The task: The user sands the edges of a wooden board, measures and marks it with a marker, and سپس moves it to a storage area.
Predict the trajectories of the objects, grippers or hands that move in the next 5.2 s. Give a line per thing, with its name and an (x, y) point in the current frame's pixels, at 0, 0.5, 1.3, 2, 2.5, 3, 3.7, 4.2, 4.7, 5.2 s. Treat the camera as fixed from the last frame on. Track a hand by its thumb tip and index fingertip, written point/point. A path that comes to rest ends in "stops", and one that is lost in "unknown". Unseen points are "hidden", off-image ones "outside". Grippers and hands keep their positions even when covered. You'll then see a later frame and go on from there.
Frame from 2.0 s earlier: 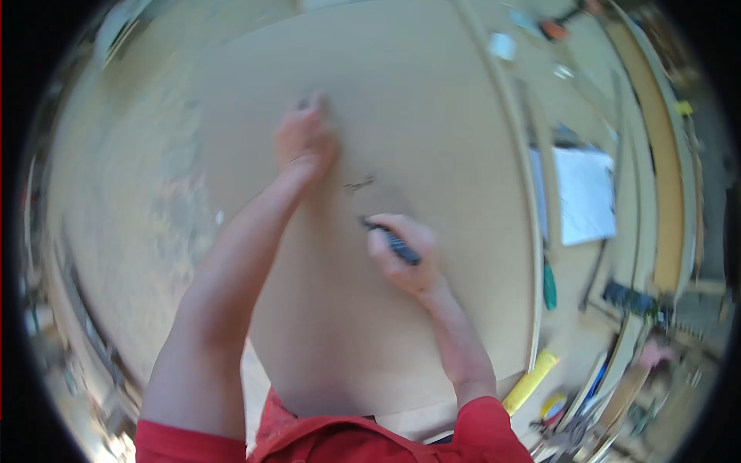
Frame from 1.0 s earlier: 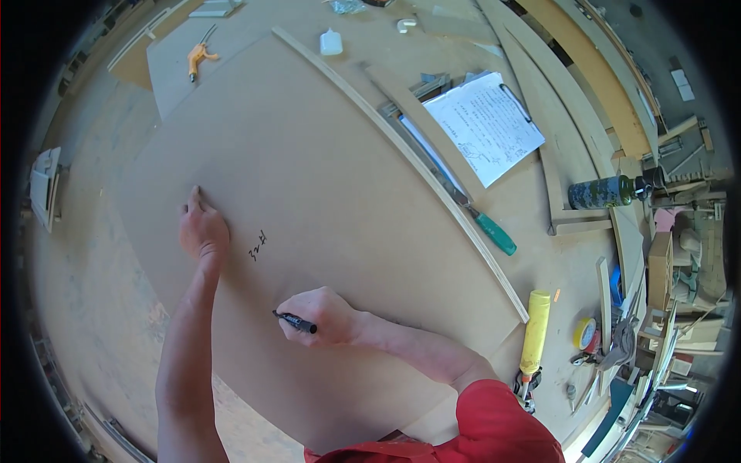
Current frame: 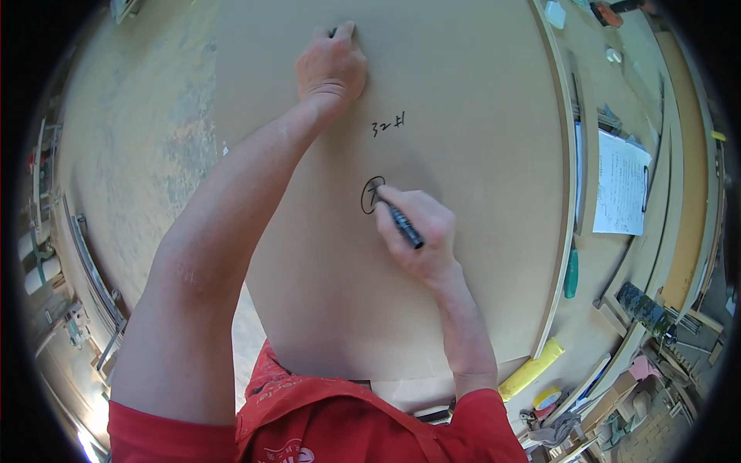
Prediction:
black marker pen: (402, 223) (424, 224) (415, 217) (443, 233) (435, 234) (444, 231) (440, 228) (446, 223) (454, 218) (449, 217)
left hand: (350, 42)/(353, 25) (339, 38)/(340, 25) (334, 32)/(333, 20) (352, 33)/(351, 19) unknown
right hand: (395, 204)/(393, 195) (414, 217)/(415, 199) (408, 214)/(409, 201) (430, 217)/(433, 209) (424, 219)/(426, 212) (431, 214)/(433, 207) (434, 214)/(438, 208) (438, 211)/(442, 206) (445, 208)/(448, 201) (440, 210)/(445, 201)

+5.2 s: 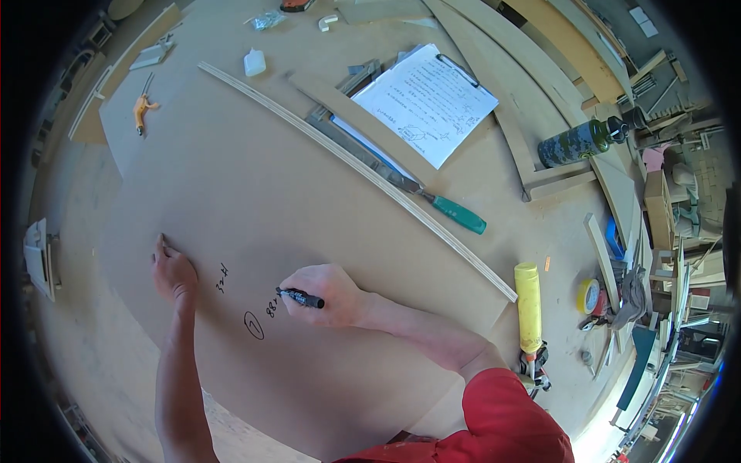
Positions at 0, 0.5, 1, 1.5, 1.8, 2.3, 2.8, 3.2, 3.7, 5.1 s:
black marker pen: (302, 297) (314, 293) (328, 276) (312, 282) (313, 283) (322, 278) (324, 279) (323, 272) (327, 270) (323, 259)
right hand: (291, 300)/(288, 291) (298, 288)/(294, 286) (306, 279)/(303, 280) (298, 282)/(297, 279) (300, 282)/(297, 279) (307, 274)/(301, 273) (306, 273)/(302, 270) (308, 266)/(304, 263) (311, 264)/(307, 262) (308, 257)/(305, 251)

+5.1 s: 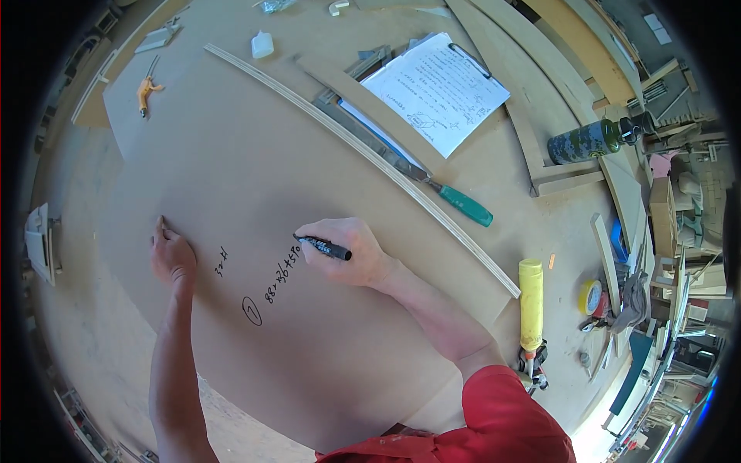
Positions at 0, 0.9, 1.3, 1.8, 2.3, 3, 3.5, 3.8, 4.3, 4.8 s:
black marker pen: (325, 247) (363, 233) (367, 226) (364, 227) (379, 227) (374, 223) (399, 383) (391, 382) (388, 380) (386, 393)
left hand: (164, 227)/(159, 217) (166, 226)/(162, 215) (166, 227)/(162, 216) (166, 226)/(162, 215) (167, 226)/(163, 215) (169, 231)/(158, 219) (367, 424)/(366, 409) (370, 438)/(375, 419) (363, 443)/(370, 423) (364, 448)/(368, 423)
right hand: (310, 244)/(306, 238) (319, 237)/(316, 234) (323, 231)/(321, 231) (323, 229)/(322, 229) (328, 228)/(327, 228) (341, 251)/(340, 259) (397, 424)/(395, 427) (381, 436)/(383, 437) (375, 444)/(379, 442) (367, 457)/(372, 452)

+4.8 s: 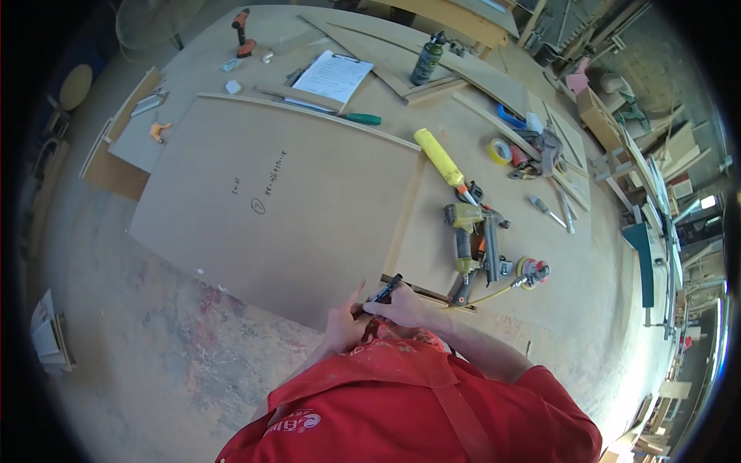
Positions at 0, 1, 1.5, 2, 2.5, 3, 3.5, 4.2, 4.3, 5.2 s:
black marker pen: (382, 294) (464, 213) (492, 184) stops
large wooden board with edge strip: (272, 197) (272, 197) (266, 200) (262, 212) (272, 213) stops
black and yellow tape measure: (474, 192) (474, 192) (474, 192) (474, 192) (474, 192) (473, 191) (488, 172) (372, 317) (371, 323) (338, 380)
left hand: (369, 313)/(361, 283) (313, 347)/(290, 349) (334, 337)/(323, 333) (309, 349)/(312, 347) (315, 356)/(314, 352) (338, 380)/(336, 380) (355, 340)/(349, 335) (382, 319)/(374, 312) (378, 325)/(373, 323) (338, 365)/(342, 373)
right hand: (368, 304)/(376, 309) (476, 171)/(483, 174) (389, 153)/(390, 142) (396, 178)/(401, 173) (471, 173)/(473, 173) (472, 195)/(470, 190) (481, 174)/(483, 169) (387, 315)/(380, 311) (389, 317)/(382, 312) (432, 181)/(428, 177)

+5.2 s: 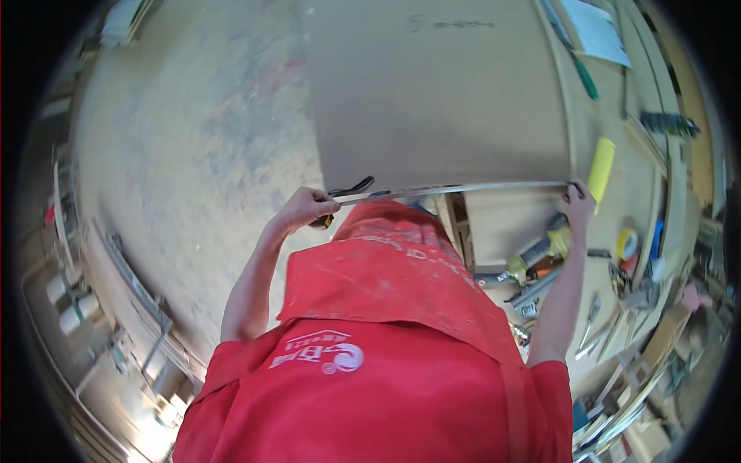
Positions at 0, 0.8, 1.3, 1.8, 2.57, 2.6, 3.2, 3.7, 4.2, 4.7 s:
black and yellow tape measure: (321, 218) (306, 214) (312, 210) (316, 207) (312, 207) (310, 207) (311, 204) (312, 205) (351, 220) (355, 203)
left hand: (336, 205)/(331, 215) (328, 202)/(328, 207) (330, 200)/(332, 206) (332, 200)/(332, 206) (331, 199)/(330, 205) (330, 198)/(329, 204) (329, 197)/(328, 198) (330, 200)/(329, 201) (374, 212)/(372, 214) (373, 210)/(376, 209)
right hand: (568, 184)/(569, 178) (573, 181)/(570, 179) (575, 180)/(572, 182) (576, 182)/(575, 182) (577, 173)/(574, 175) (577, 173)/(574, 175) (576, 173)/(574, 174) (579, 173)/(575, 176) (537, 177)/(527, 182) (559, 222)/(551, 224)

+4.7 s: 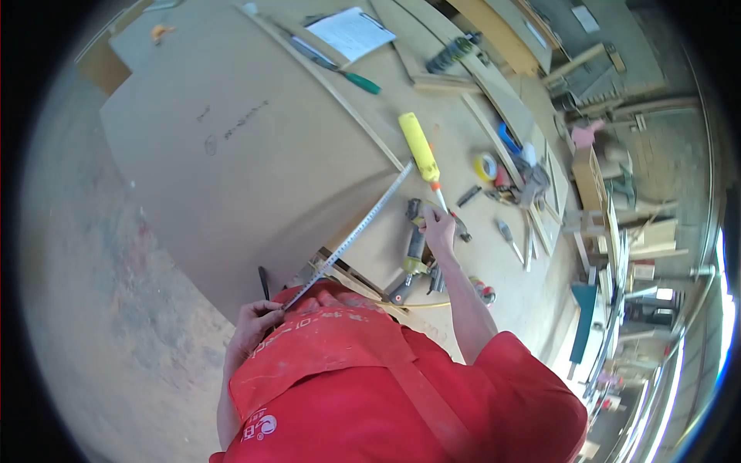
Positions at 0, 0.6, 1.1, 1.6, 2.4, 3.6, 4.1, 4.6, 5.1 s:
black and yellow tape measure: (265, 315) (287, 270) (293, 187) (293, 187) (293, 187) (293, 187) (293, 187) (293, 187) hidden
red and yellow air sander with hose: (483, 292) (483, 292) (478, 300) (408, 245) (136, 158) (141, 177) (133, 148) (142, 293) (152, 215)
left hand: (282, 310)/(285, 307) (282, 260)/(281, 252) (250, 213)/(238, 202) (236, 270)/(237, 259) (266, 274)/(268, 268) (261, 274)/(265, 272) (281, 298)/(284, 288) (285, 305)/(287, 289) (281, 307)/(284, 292)
right hand: (427, 208)/(423, 214) (495, 285)/(501, 284) (492, 283)/(489, 288) (455, 222)/(454, 210) (143, 155)/(140, 135) (148, 166)/(142, 141) (129, 154)/(126, 132) (217, 262)/(192, 250) (200, 203)/(187, 177)

